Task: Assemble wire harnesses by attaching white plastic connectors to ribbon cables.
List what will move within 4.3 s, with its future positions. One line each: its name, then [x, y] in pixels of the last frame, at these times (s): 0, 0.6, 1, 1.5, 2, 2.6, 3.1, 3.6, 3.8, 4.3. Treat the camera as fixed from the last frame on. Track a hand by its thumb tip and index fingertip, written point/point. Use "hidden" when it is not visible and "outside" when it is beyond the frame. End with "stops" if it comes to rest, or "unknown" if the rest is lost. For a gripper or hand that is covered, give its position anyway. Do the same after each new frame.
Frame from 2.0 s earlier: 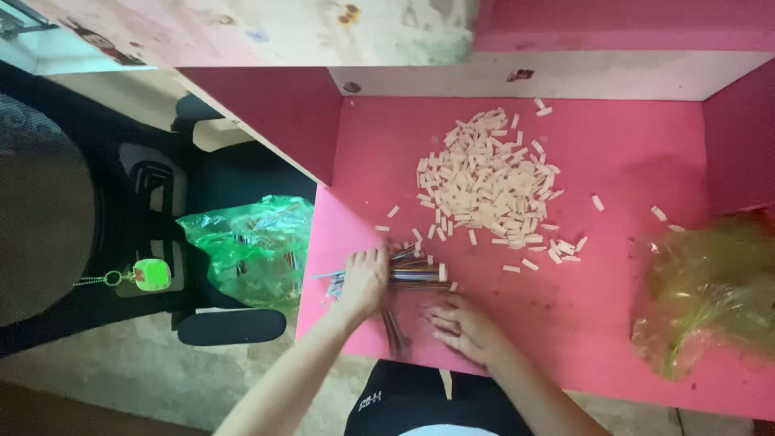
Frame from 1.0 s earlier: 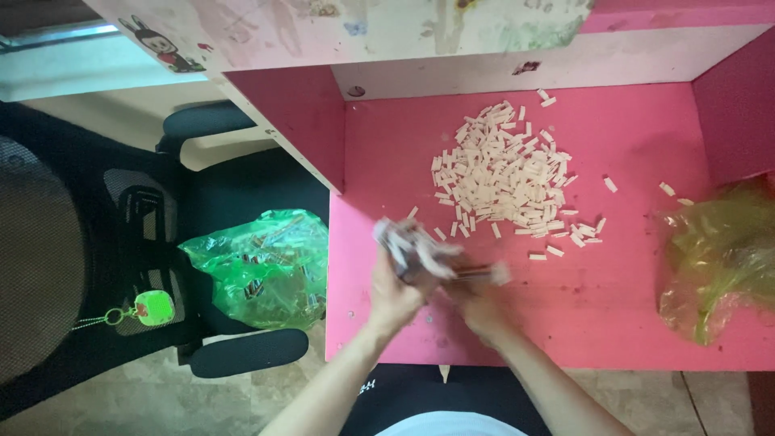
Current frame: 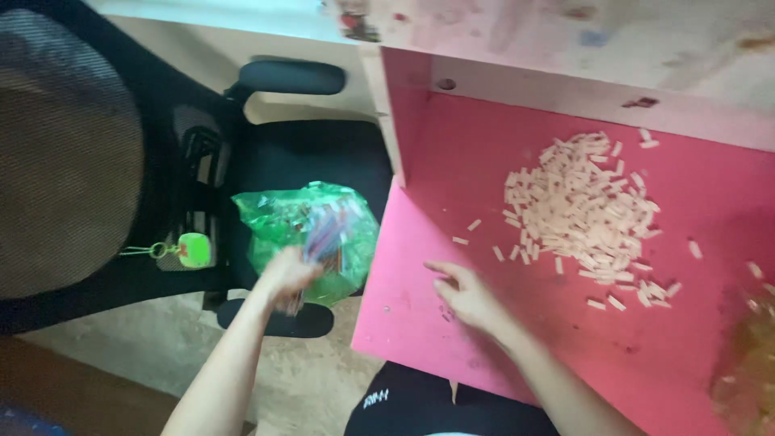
bunch of ribbon cables with white connectors: [315, 246] [274, 318] [279, 308] [290, 262] [311, 256] hidden hidden hidden hidden hidden
green plastic bag: [303, 236] [317, 257] [316, 255] [307, 255] [326, 236] [342, 269] stops
yellow-green plastic bag: [751, 363] [751, 363] [751, 363] [751, 363] [751, 363] outside outside outside outside outside
left hand: [318, 269]/[311, 270] [282, 337]/[282, 343] [284, 342]/[280, 353] [282, 287]/[273, 285] [317, 262]/[293, 244] [434, 299]/[425, 280] [461, 303]/[453, 283] outside outside outside
right hand: [434, 285]/[426, 264] [339, 272]/[311, 243] [323, 265]/[302, 243] [321, 209]/[315, 199] [370, 241]/[363, 223] outside outside outside outside outside

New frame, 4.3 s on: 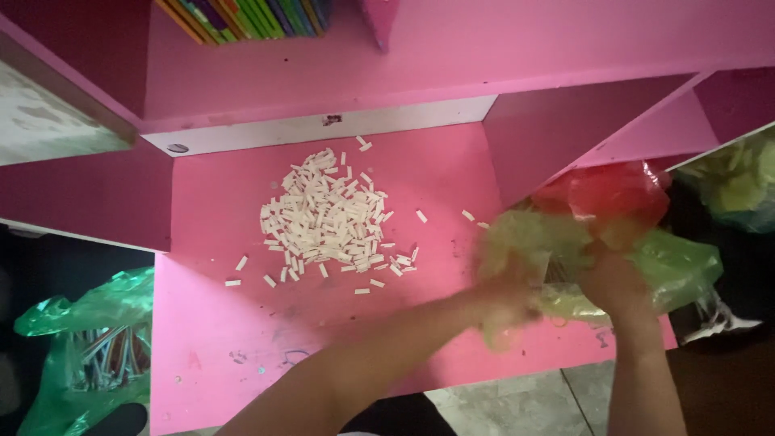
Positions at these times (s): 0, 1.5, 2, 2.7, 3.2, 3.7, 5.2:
yellow-green plastic bag: [587, 269] [578, 279] stops
clear plastic bag: [559, 288] [524, 301] [505, 308] [479, 333] [414, 318] [423, 315] [435, 310]
bundle of multicolored ribbon cables: hidden [524, 290] [502, 288] [481, 314] [414, 309] [422, 301] [285, 334]
bundle of multicolored ribbon cables: hidden hidden [525, 332] [502, 352] [428, 331] [440, 325] [427, 316]
left hand: [542, 324]/[560, 264] [493, 289]/[490, 265] [464, 320]/[469, 321] [452, 351]/[465, 339] [414, 362]/[397, 288] [402, 352]/[400, 292] [402, 348]/[397, 303]
right hand: [573, 263]/[590, 225] [505, 330]/[516, 300] [465, 325]/[474, 314] [473, 319]/[486, 326] [402, 358]/[413, 309] [470, 331]/[471, 322] [455, 287]/[457, 291]

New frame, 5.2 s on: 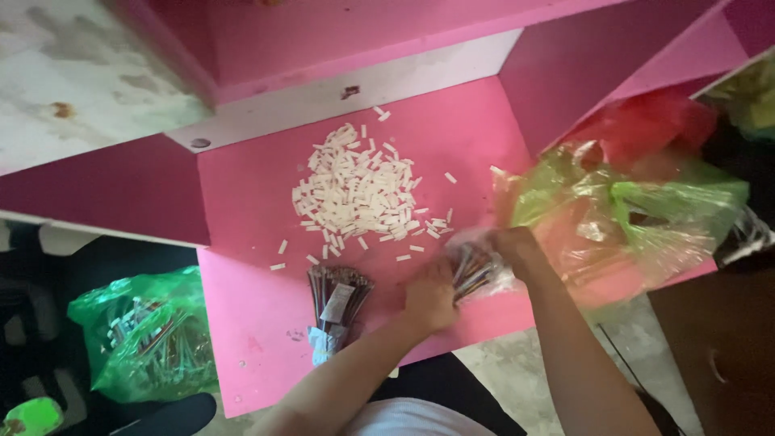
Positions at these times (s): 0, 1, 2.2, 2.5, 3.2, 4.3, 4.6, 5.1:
clear plastic bag: [482, 264] [213, 296] [131, 278] [131, 278] hidden hidden hidden hidden
bundle of multicolored ribbon cables: [335, 309] [335, 309] [299, 312] [307, 308] [290, 341] [337, 347] [316, 348] [304, 347]
bundle of multicolored ribbon cables: [472, 272] [356, 290] [377, 278] stops
white paper wrapper: [325, 343] [325, 343] [323, 350] [329, 342] [276, 306] [336, 296] [324, 295] [319, 296]
left hand: [455, 303]/[444, 262] [228, 305]/[242, 299] [146, 285]/[141, 284] [257, 329]/[258, 316] [245, 332]/[250, 283] [295, 319]/[293, 313] [263, 277]/[265, 282] [311, 325]/[314, 313]
right hand: [497, 241]/[499, 246] [350, 301]/[339, 283] [323, 322]/[268, 311] [323, 315]/[302, 310] [261, 367]/[248, 294] [319, 343]/[328, 328] [299, 344]/[299, 332] [287, 345]/[278, 328]

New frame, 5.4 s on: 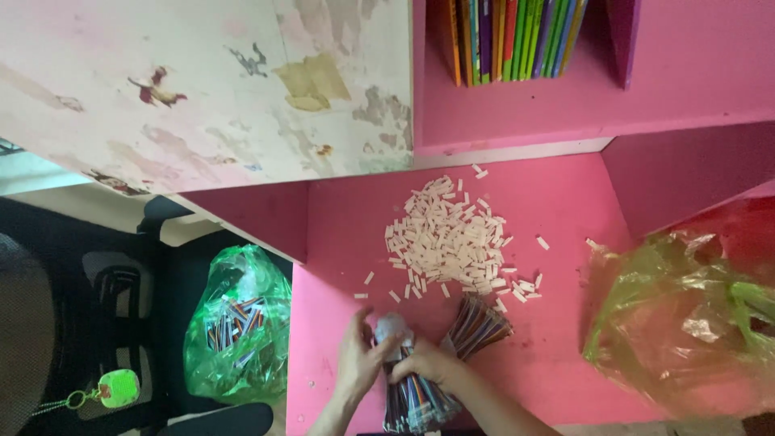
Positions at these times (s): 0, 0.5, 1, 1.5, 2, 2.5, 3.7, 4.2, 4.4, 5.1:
bundle of multicolored ribbon cables: [409, 381] [408, 368] [389, 346] stops
bundle of multicolored ribbon cables: [472, 331] [472, 331] [472, 331] [472, 331] [472, 331] [464, 330] [472, 392] [478, 385] [515, 374] [476, 366]
white paper wrapper: [391, 333] [397, 314] [352, 279] [426, 340] [501, 324] [513, 328] [499, 410] [503, 399] [504, 396] [509, 383]
white paper wrapper: [434, 362] [434, 362] [434, 362] [434, 362] [434, 362] [436, 350] [447, 341] [451, 335] [514, 318] [466, 312]
left hand: [393, 337]/[369, 310] [382, 302]/[381, 301] [325, 265]/[328, 264] [390, 308]/[398, 301] [232, 322]/[236, 321] [242, 302]/[243, 307] [431, 345]/[432, 341] [306, 294]/[304, 296] [270, 299]/[266, 311] [418, 341]/[402, 283]
right hand: [395, 379]/[385, 351] [384, 365]/[394, 319] [411, 327]/[422, 291] [440, 315]/[439, 306] [509, 312]/[514, 317] [466, 336]/[460, 327] [441, 379]/[436, 362] [461, 382]/[448, 360] [513, 351]/[495, 351] [496, 319]/[456, 332]

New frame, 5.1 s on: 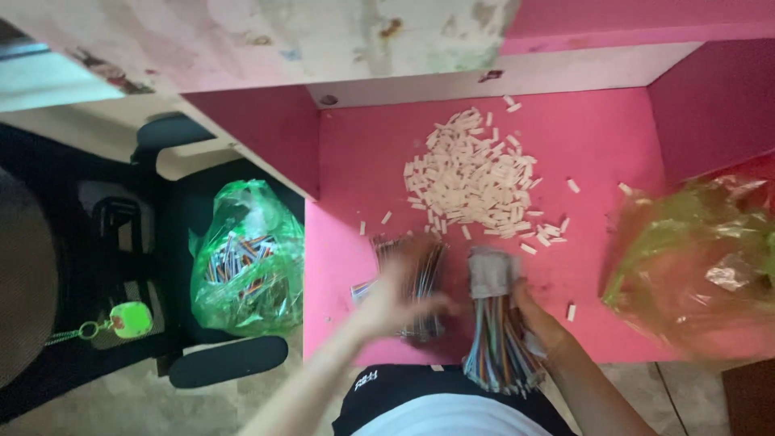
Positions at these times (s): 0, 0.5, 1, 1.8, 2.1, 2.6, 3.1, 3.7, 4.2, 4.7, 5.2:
bundle of multicolored ribbon cables: [409, 285] [409, 285] [409, 285] [409, 285] [423, 307] [418, 297] [410, 288] [418, 299] [428, 296] [429, 268] [429, 268]
bundle of multicolored ribbon cables: [499, 327] [494, 349] [479, 337] [470, 311] [485, 320] [488, 310] [484, 305] [484, 305] [483, 305] [486, 272] [486, 272]
white paper wrapper: [533, 345] [533, 353] [533, 362] [618, 393] [558, 363] [620, 311] outside hidden hidden hidden hidden
white paper wrapper: [492, 272] [493, 273] [488, 267] [599, 365] [548, 341] [622, 287] outside hidden hidden hidden hidden
pile of white plastic connectors: [470, 177] [470, 177] [470, 177] [470, 177] [470, 177] [470, 177] [470, 177] [470, 177] [470, 177] [485, 175] [490, 187]
left hand: [444, 301]/[430, 240] [467, 256]/[468, 242] [441, 263]/[491, 273] [490, 303]/[435, 263] [488, 309]/[449, 268] [458, 284]/[442, 258] [442, 280]/[424, 263] [402, 288]/[384, 274] [440, 305]/[392, 271] [433, 205]/[410, 176] [483, 144]/[479, 114]
right hand: [523, 281]/[478, 292] [485, 358]/[459, 326] [489, 296]/[502, 272] [593, 332]/[605, 335] [557, 315]/[559, 316] [628, 259]/[617, 260] outside [693, 253]/[681, 242] [550, 257]/[581, 237] [503, 215]/[541, 165] [483, 141]/[487, 117]

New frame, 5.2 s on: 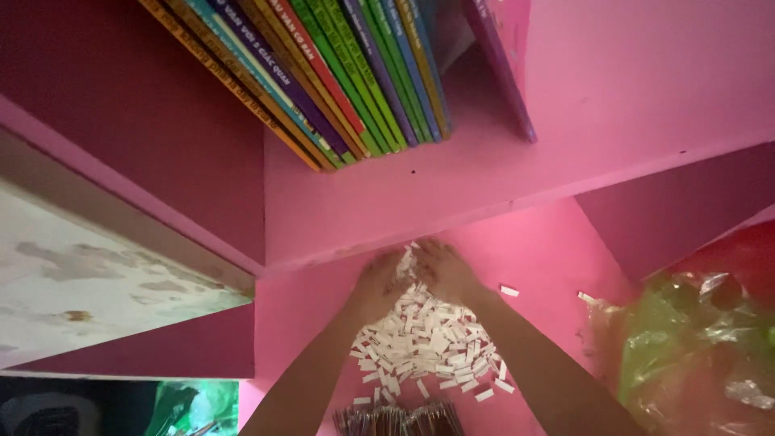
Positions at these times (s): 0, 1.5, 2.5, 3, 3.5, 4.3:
pile of white plastic connectors: [424, 333] outside stops
handful of white plastic connectors: hidden [494, 353] outside outside outside outside
left hand: [411, 280]/[402, 248] outside outside outside outside outside
right hand: [415, 272]/[414, 246] [489, 326]/[480, 318] outside outside outside outside

